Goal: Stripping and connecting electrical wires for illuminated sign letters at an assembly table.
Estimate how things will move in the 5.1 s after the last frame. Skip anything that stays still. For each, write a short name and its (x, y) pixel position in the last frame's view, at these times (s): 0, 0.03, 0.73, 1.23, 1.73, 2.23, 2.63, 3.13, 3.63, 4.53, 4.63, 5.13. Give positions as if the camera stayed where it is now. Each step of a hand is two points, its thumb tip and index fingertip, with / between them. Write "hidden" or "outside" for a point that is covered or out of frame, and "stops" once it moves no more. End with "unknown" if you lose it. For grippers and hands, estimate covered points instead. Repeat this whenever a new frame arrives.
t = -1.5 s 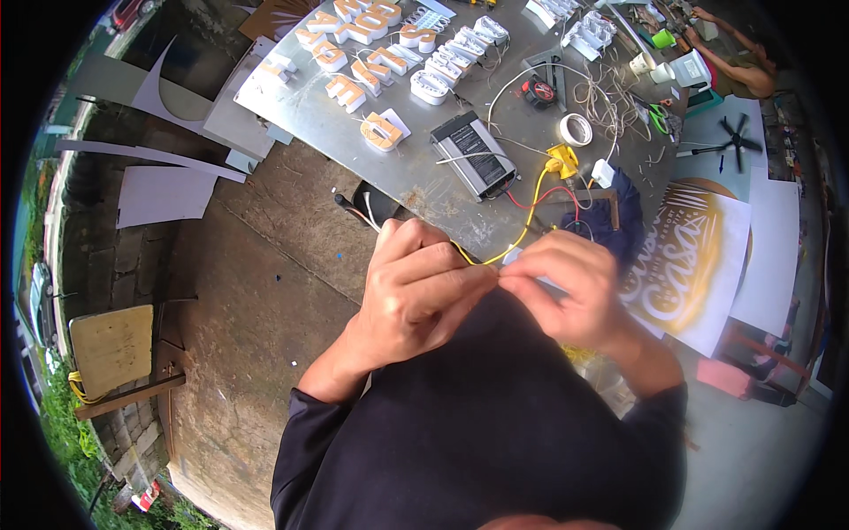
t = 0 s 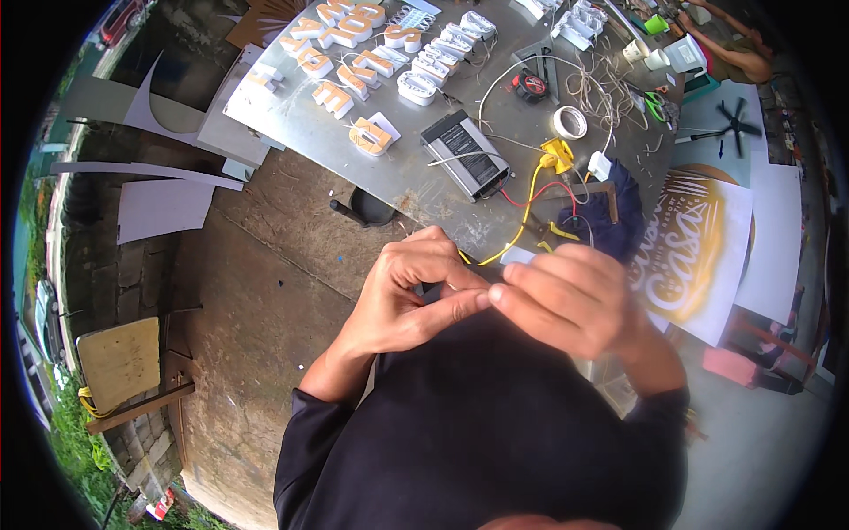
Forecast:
short white wire piece: (458, 290) (458, 289) (444, 224) (457, 249) (502, 240) (549, 242) (574, 240) (593, 246) (594, 269) (594, 262) (593, 265) (573, 248)
left hand: (489, 301)/(486, 290) (489, 303)/(486, 292) (451, 227)/(459, 235) (526, 322)/(521, 299) (535, 309)/(545, 304) (566, 260)/(554, 222) (569, 244)/(574, 234) (582, 253)/(586, 235) (592, 272)/(594, 253) (596, 265)/(591, 264) (593, 266)/(591, 259) (582, 252)/(576, 253)
right hand: (517, 289)/(512, 276) (514, 295)/(504, 288) (519, 215)/(512, 213) (494, 227)/(477, 251) (509, 244)/(500, 244) (539, 250)/(533, 240) (593, 249)/(611, 215) (604, 246)/(619, 232) (608, 263)/(621, 251) (615, 263)/(618, 257) (613, 259)/(615, 250) (605, 258)/(618, 227)

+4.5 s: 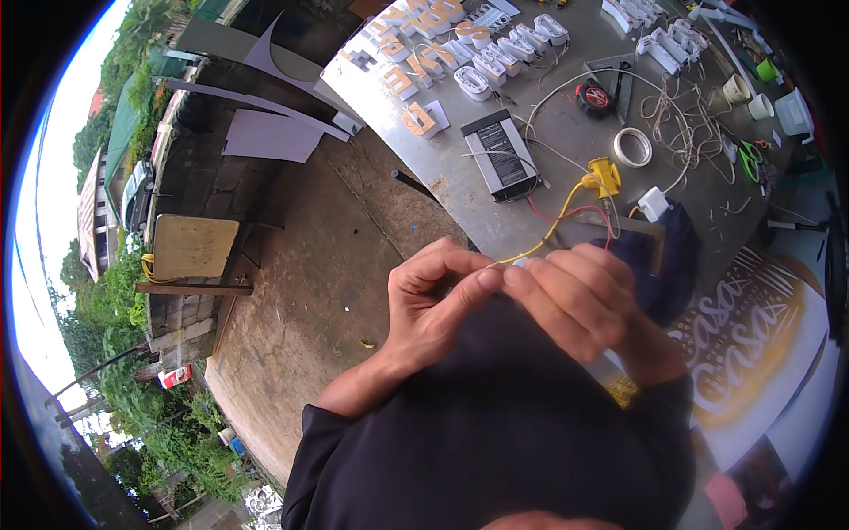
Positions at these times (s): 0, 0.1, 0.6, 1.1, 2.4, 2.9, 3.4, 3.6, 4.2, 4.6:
short white wire piece: (488, 269) (486, 271) (477, 248) (494, 254) (488, 247) (498, 251) (487, 246) (492, 248) (467, 219) (407, 217)
left hand: (494, 275)/(495, 273) (495, 276)/(494, 267) (484, 255)/(484, 256) (495, 259)/(494, 247) (493, 261)/(490, 247) (500, 259)/(500, 250) (488, 258)/(490, 250) (493, 255)/(495, 252) (461, 214)/(471, 213) (413, 219)/(417, 227)
right hand: (524, 282)/(516, 272) (518, 275)/(516, 264) (519, 273)/(539, 240) (512, 257)/(516, 245) (519, 264)/(505, 260) (523, 257)/(522, 248) (516, 261)/(527, 238) (515, 262)/(511, 251) (475, 230)/(469, 234) (445, 237)/(465, 195)

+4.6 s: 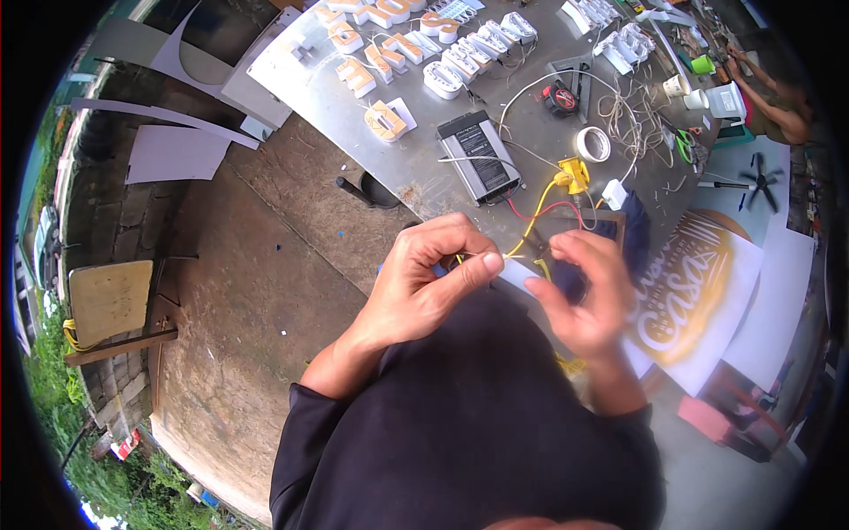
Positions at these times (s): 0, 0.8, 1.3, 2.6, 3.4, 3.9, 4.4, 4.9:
short white wire piece: (480, 254) (456, 265) (395, 289) (393, 302) (384, 305) (417, 287) (400, 302) (402, 288)
left hand: (496, 258)/(490, 264) (444, 274)/(446, 261) (430, 300)/(430, 294) (428, 314)/(425, 304) (421, 318)/(415, 316) (415, 285)/(413, 276) (438, 316)/(433, 309) (429, 293)/(423, 286)
right hand: (529, 273)/(556, 231) (467, 273)/(476, 262) (469, 304)/(446, 295) (450, 303)/(450, 294) (456, 315)/(442, 308) (459, 298)/(454, 290) (471, 307)/(463, 302) (470, 297)/(453, 277)

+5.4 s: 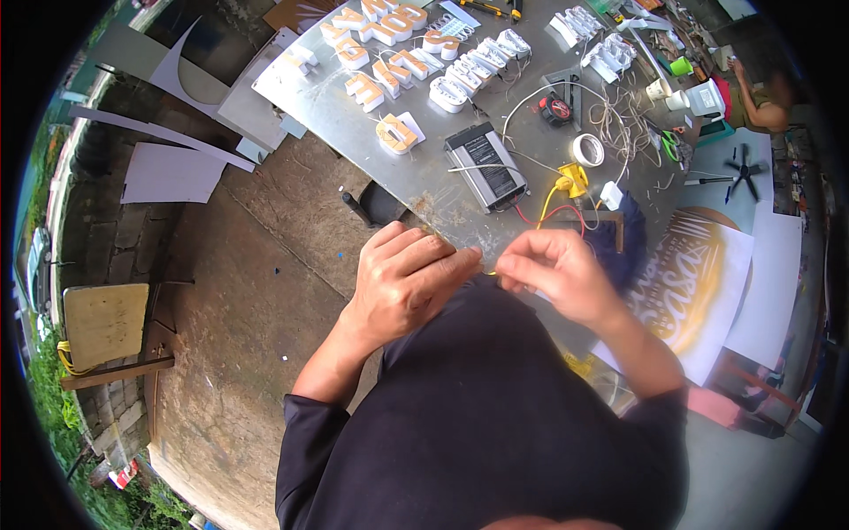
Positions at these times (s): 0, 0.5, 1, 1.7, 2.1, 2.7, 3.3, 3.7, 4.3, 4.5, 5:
short white wire piece: (467, 258) (476, 218) (545, 216) (568, 201) (554, 187) (488, 130) (459, 97) (456, 85) (479, 98) (474, 83) (474, 85)
left hand: (468, 268)/(471, 251) (480, 215)/(485, 225) (558, 200)/(555, 215) (581, 209)/(575, 216) (562, 202)/(563, 206) (491, 149)/(495, 150) (460, 106)/(462, 108) (411, 70)/(411, 62) (399, 62)/(404, 55) (380, 62)/(383, 50) (349, 89)/(343, 82)
right hand: (502, 262)/(496, 271) (512, 269)/(512, 262) (540, 247)/(530, 254) (568, 226)/(558, 224) (554, 225)/(548, 225) (529, 211)/(537, 207) (465, 117)/(471, 117) (457, 96)/(458, 105) (480, 109)/(481, 117) (480, 93)/(483, 100) (475, 93)/(479, 98)

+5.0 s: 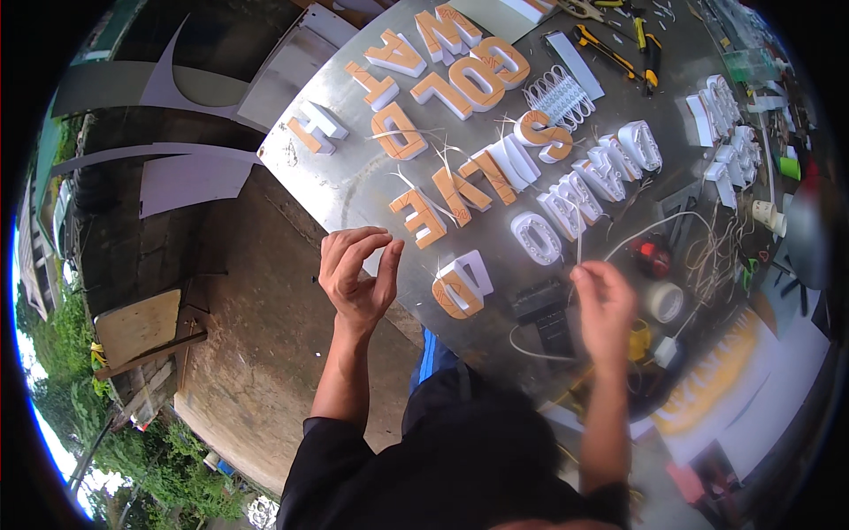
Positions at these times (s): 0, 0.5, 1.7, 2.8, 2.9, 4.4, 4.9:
short white wire piece: (580, 245) (535, 157) (453, 90) hidden hidden hidden hidden
left hand: (398, 238)/(387, 235) (347, 242)/(350, 246) (366, 313)/(369, 321) (383, 329)/(380, 334) (381, 335)/(378, 339) (424, 374)/(414, 366) (425, 380)/(416, 371)
right hand: (577, 269)/(579, 269) (540, 188)/(545, 192) (460, 92)/(472, 94) outside outside outside outside

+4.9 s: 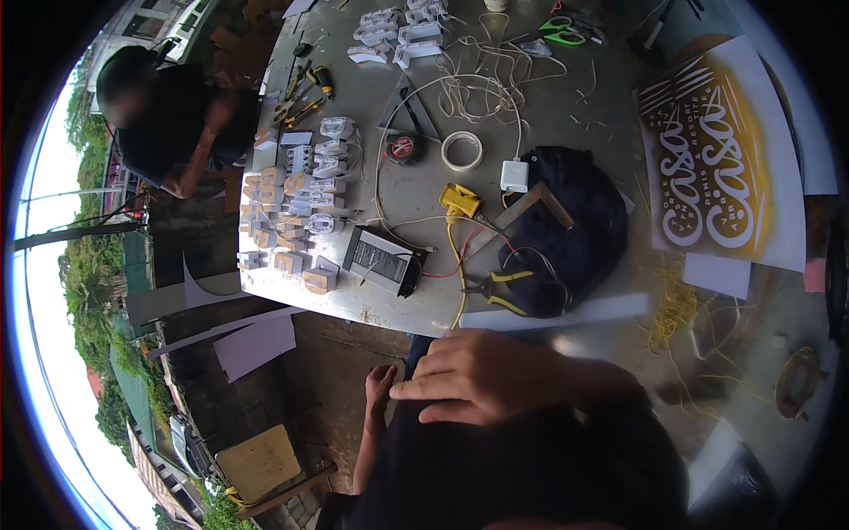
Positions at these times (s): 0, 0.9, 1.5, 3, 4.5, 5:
short white wire piece: (544, 260) (544, 260) (543, 254) (345, 364) (275, 349) (261, 340)
left hand: (394, 364)/(391, 363) (397, 374)/(395, 375) (391, 360)/(390, 360) (373, 360)/(379, 350) (295, 353)/(297, 349) (294, 364)/(290, 358)
right hand: (433, 414)/(407, 388) (562, 259)/(566, 253) (550, 261)/(555, 261) (340, 347)/(340, 333) (308, 352)/(295, 346) (309, 362)/(282, 362)

